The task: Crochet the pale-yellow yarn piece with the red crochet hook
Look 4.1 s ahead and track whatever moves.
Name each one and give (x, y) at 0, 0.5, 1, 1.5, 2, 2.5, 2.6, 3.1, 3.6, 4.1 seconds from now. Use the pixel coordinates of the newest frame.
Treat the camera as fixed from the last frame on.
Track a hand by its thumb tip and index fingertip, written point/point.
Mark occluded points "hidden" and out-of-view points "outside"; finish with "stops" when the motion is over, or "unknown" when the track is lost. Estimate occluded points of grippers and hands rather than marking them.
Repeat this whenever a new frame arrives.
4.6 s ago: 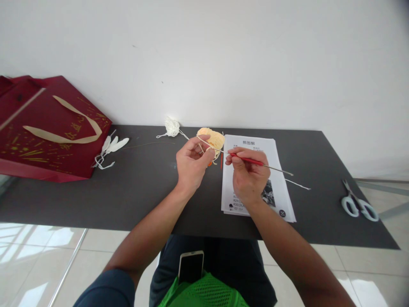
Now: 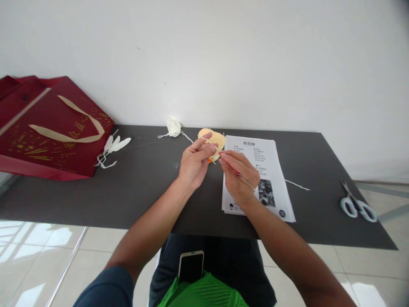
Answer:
red crochet hook: (235, 171) (240, 151) (246, 151) (249, 151) (247, 151) (236, 150) (235, 150) (233, 152) (240, 152) (246, 155)
left hand: (216, 147)/(212, 135) (217, 151)/(213, 135) (216, 151)/(212, 135) (215, 155)/(216, 143) (211, 158)/(217, 152) (219, 153)/(220, 148) (220, 154)/(220, 146) (218, 153)/(215, 137) (216, 153)/(213, 139) (213, 151)/(210, 138)
right hand: (222, 163)/(221, 157) (230, 151)/(235, 148) (234, 151)/(241, 149) (234, 151)/(242, 151) (236, 153)/(242, 151) (232, 147)/(234, 149) (230, 148)/(230, 149) (228, 150)/(230, 149) (232, 151)/(236, 151) (235, 153)/(242, 153)

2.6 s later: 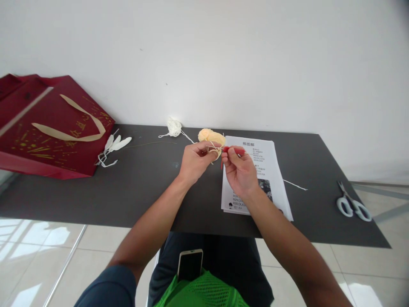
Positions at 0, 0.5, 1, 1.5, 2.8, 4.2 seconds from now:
red crochet hook: (235, 150) (233, 152) (240, 152) (246, 155) (237, 171) (231, 173)
left hand: (220, 154)/(221, 146) (219, 153)/(216, 137) (216, 153)/(213, 139) (213, 151)/(211, 138) (209, 148)/(203, 139) (210, 147)/(203, 137)
right hand: (230, 148)/(230, 149) (228, 150)/(230, 149) (232, 151)/(236, 151) (234, 153)/(242, 152) (222, 165)/(222, 161) (218, 166)/(217, 161)

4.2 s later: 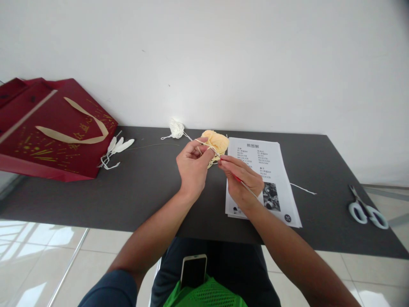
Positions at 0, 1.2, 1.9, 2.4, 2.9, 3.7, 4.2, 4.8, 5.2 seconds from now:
red crochet hook: (236, 177) (250, 163) (255, 154) (254, 156) (250, 153) (244, 172) (242, 167) (247, 165) (256, 152)
left hand: (214, 149)/(207, 139) (216, 154)/(215, 141) (218, 159)/(220, 146) (216, 159)/(219, 149) (220, 154)/(218, 147) (215, 148)/(207, 133) (214, 149)/(205, 131) (211, 152)/(211, 137) (216, 158)/(222, 142)
right hand: (223, 170)/(222, 164) (234, 161)/(240, 159) (243, 154)/(252, 153) (243, 156)/(251, 155) (242, 153)/(249, 152) (228, 166)/(229, 160) (231, 162)/(232, 156) (237, 162)/(242, 157) (256, 146)/(253, 151)

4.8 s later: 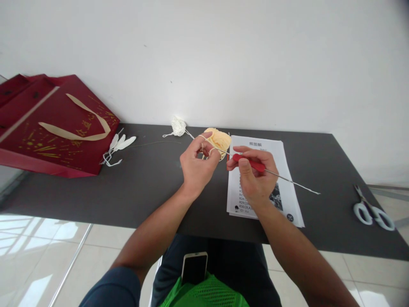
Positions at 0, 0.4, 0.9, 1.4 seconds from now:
red crochet hook: (251, 163) (260, 150) (251, 149) (248, 152)
small pale-yellow crochet piece: (217, 151) (221, 155) (227, 159) (222, 152)
left hand: (214, 150)/(214, 134) (219, 156)/(225, 140) (229, 160)/(229, 142) (225, 151)/(222, 138)
right hand: (241, 160)/(245, 155) (260, 144)/(257, 149) (255, 139)/(250, 149) (244, 149)/(241, 148)

